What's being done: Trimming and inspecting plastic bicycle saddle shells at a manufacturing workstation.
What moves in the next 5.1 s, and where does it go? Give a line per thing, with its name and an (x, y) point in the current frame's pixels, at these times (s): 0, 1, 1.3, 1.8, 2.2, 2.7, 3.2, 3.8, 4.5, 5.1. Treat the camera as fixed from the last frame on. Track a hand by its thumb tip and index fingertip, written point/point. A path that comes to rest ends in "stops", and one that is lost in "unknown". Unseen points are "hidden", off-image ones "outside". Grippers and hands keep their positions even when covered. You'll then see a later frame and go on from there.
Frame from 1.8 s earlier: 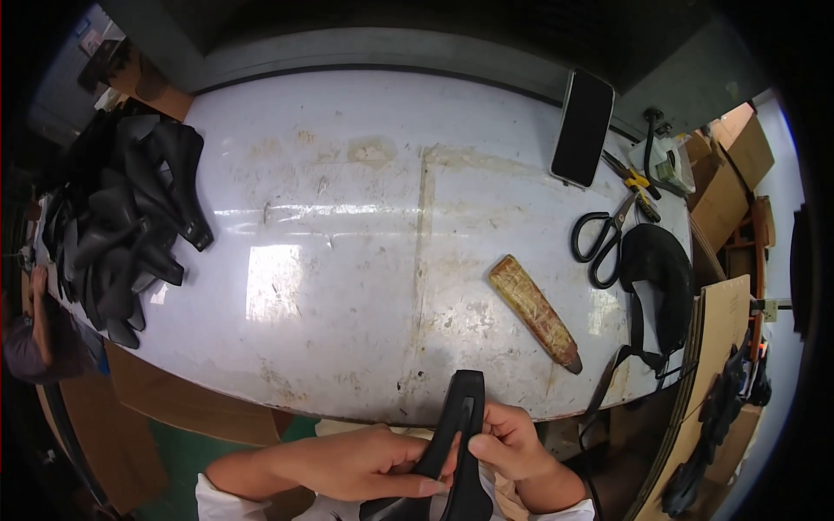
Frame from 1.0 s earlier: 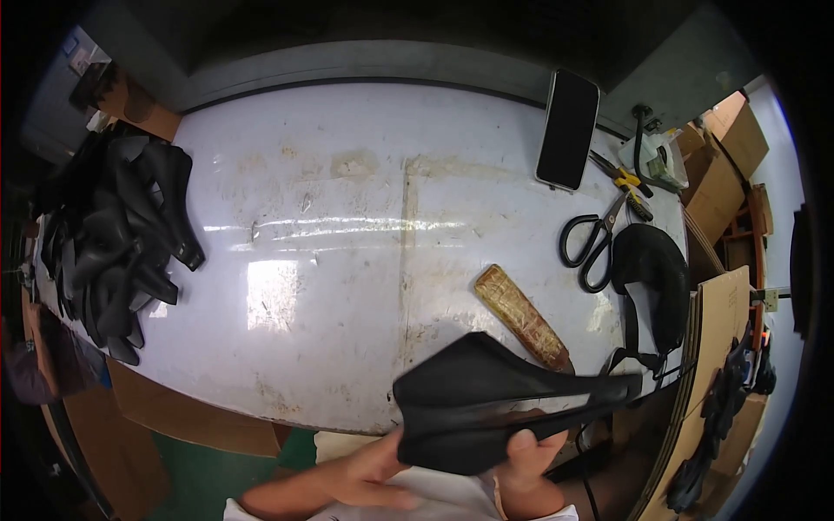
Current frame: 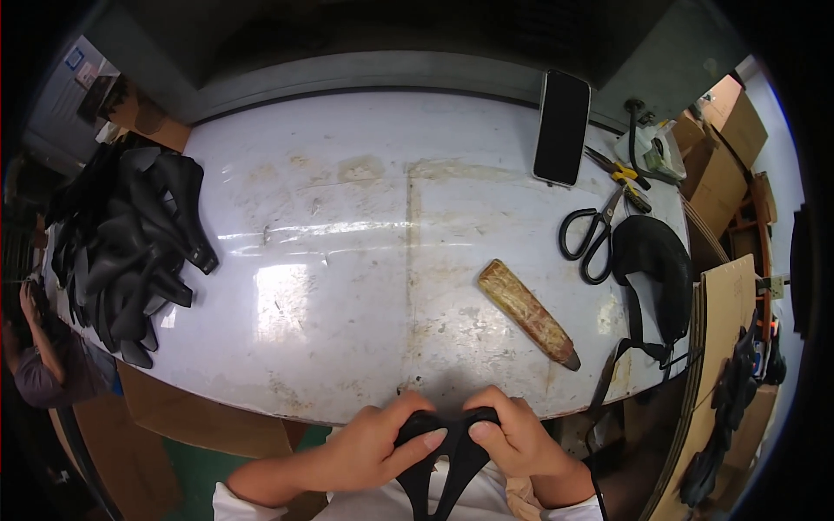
black bicycle saddle shell: (446, 445) (448, 459) (445, 466) (448, 460) (453, 451) (457, 449) (455, 450) (449, 449) (473, 419) (478, 415)
tape-wrapped scraper knife: (528, 314) (522, 452) (476, 430) (481, 431) (486, 434) hidden hidden (582, 480) (514, 469) (466, 471)
left hand: (441, 443)/(432, 418) (484, 434)/(485, 418) (473, 434)/(481, 418) (465, 438)/(474, 421) (467, 437)/(478, 420) (454, 436)/(470, 419) (450, 443)/(465, 421) (433, 431)/(446, 412) (440, 452)/(440, 431) (448, 463)/(469, 426)
right hand: (468, 428)/(464, 408) (518, 476)/(527, 476) (455, 515)/(473, 506) outside/(492, 505) outside/(518, 501) (564, 491)/(531, 478) (558, 491)/(539, 476) (573, 499)/(556, 483) outside outside

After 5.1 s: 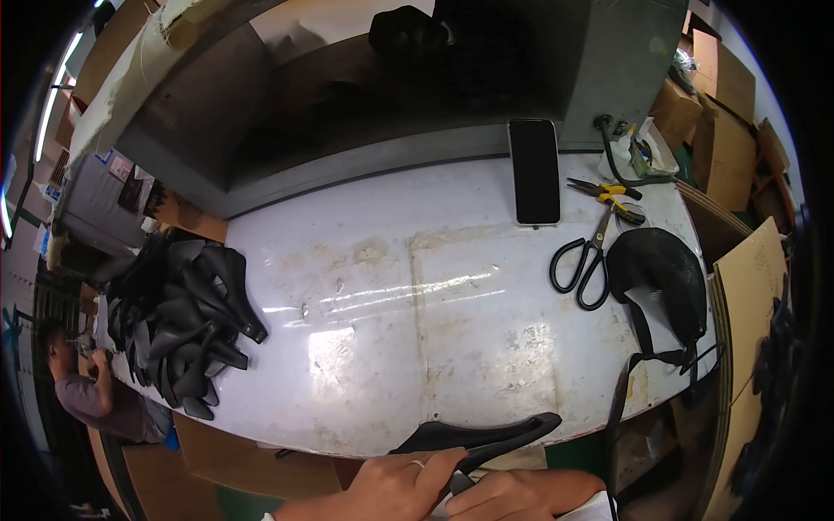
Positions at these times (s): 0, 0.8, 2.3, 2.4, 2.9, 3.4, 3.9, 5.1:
black bicycle saddle shell: (476, 440) (441, 440) (440, 436) (440, 435) (443, 436) (455, 430) (434, 440) (399, 451)
tape-wrapped scraper knife: (463, 486) (446, 496) (436, 486) (430, 482) (490, 460) (504, 474) (534, 493) (539, 480)
left hand: (454, 482)/(465, 449) (428, 488)/(431, 454) (419, 491)/(437, 447) (419, 490)/(434, 444) (411, 463)/(415, 443) (460, 440)/(432, 424) (492, 438)/(456, 446) (418, 474)/(366, 476)
right hand: outside outside outside outside (487, 511)/(486, 506) (481, 504)/(482, 497) (501, 503)/(508, 486) (475, 458)/(490, 442)

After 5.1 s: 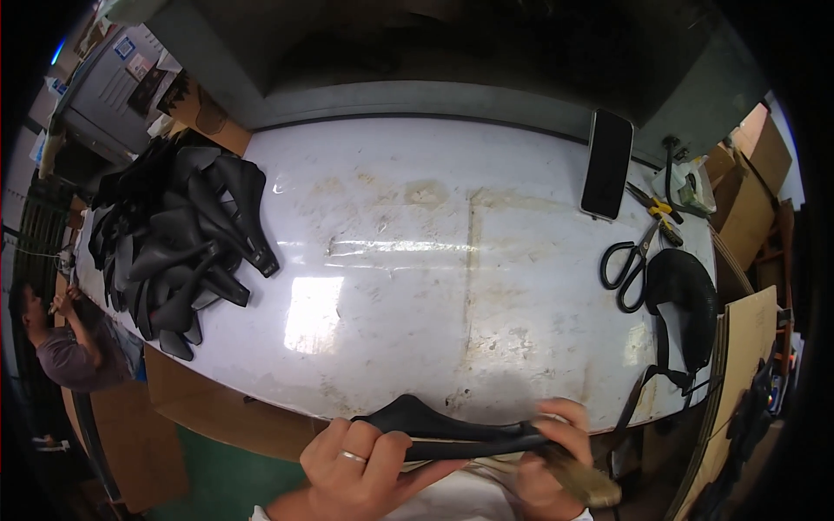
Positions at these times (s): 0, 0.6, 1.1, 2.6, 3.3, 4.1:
black bicycle saddle shell: (437, 430) (487, 411) (468, 425) (428, 436) (484, 428) (494, 457)
tape-wrapped scraper knife: (576, 475) (539, 446) (559, 489) hidden (526, 483) hidden
left hand: (460, 459)/(400, 457) (521, 426)/(472, 443) (482, 450)/(425, 445) (373, 409)/(366, 426) (455, 406)/(461, 380) (483, 456)/(498, 428)
right hand: (505, 444)/(542, 431) (504, 516)/(518, 498) (540, 520)/(585, 481) (496, 487)/(519, 459) (503, 493)/(514, 471) (553, 478)/(534, 486)

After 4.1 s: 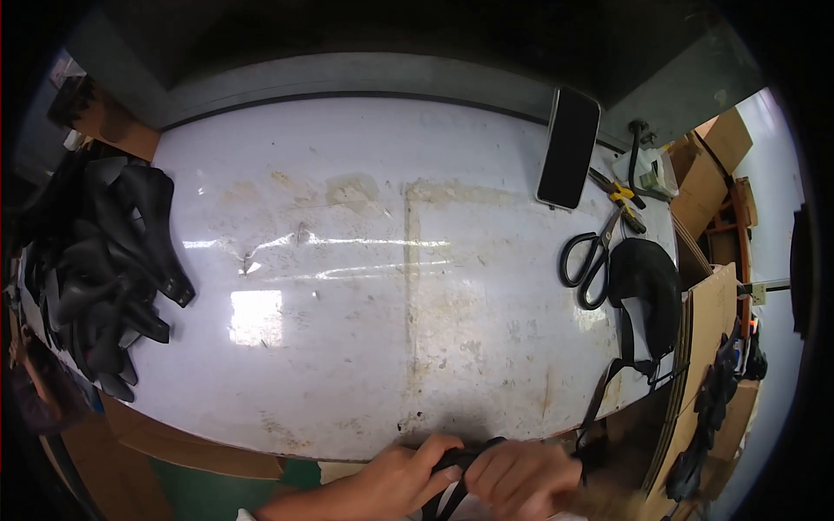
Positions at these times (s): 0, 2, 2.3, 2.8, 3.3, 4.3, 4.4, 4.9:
black bicycle saddle shell: (456, 472) (470, 472) (476, 473) (481, 477) (490, 476) (492, 478) (487, 480) (482, 472)
tape-wrapped scraper knife: hidden (501, 481) hidden hidden hidden hidden hidden (585, 471)
left hand: (444, 470)/(455, 443) (465, 482)/(443, 468) (473, 487)/(451, 472) (463, 502)/(473, 475) (474, 501)/(450, 490) (463, 501)/(456, 487) (464, 502)/(456, 486) (466, 502)/(476, 480)
right hand: (522, 510)/(503, 517) outside outside outside outside outside outside (523, 494)/(517, 457)

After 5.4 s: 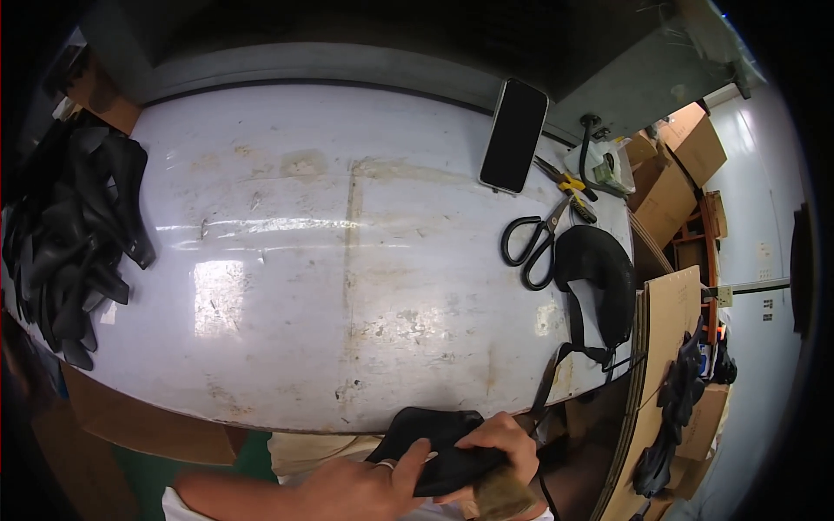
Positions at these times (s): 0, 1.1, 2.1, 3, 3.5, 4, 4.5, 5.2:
black bicycle saddle shell: (437, 449) (392, 426) (388, 423) (424, 401) (433, 426) (463, 386) (461, 381) (339, 475)
tape-wrapped scraper knife: (502, 495) (442, 493) (416, 461) (378, 501) (456, 457) (416, 492) (487, 514) (444, 485)
left hand: (419, 486)/(409, 453) (416, 478)/(408, 424) (383, 464)/(407, 412) (375, 493)/(382, 438) (374, 495)/(386, 445) (410, 499)/(424, 431) (431, 478)/(439, 408) (367, 478)/(381, 427)
right hand: (426, 496)/(468, 442) outside outside outside outside/(486, 519) outside outside outside

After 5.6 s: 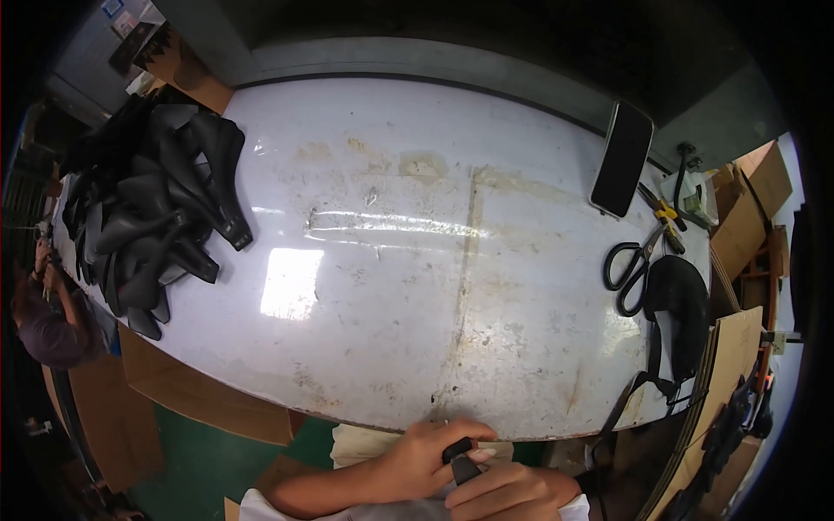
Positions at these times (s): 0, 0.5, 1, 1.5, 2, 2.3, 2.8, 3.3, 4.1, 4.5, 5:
black bicycle saddle shell: (456, 451) (460, 461) (444, 462) (432, 462) (418, 460) (415, 459) (405, 457) (411, 457) (440, 472) (443, 480) (458, 411)
tape-wrapped scraper knife: (467, 472) (466, 462) (470, 457) (473, 457) (461, 461) (460, 461) (474, 472) (526, 422) (578, 356) (585, 352) (585, 352)
left hand: (483, 454)/(495, 431) (484, 460)/(495, 441) (466, 465)/(483, 441) (452, 463)/(482, 433) (445, 457)/(470, 436) (447, 458)/(464, 437) (438, 466)/(454, 437) (422, 466)/(464, 435) (419, 462)/(450, 458) outside (482, 452)/(425, 368)
right hand: outside outside outside outside outside outside outside outside/(489, 512) (562, 411)/(596, 376) (474, 474)/(469, 446) (511, 451)/(518, 431)

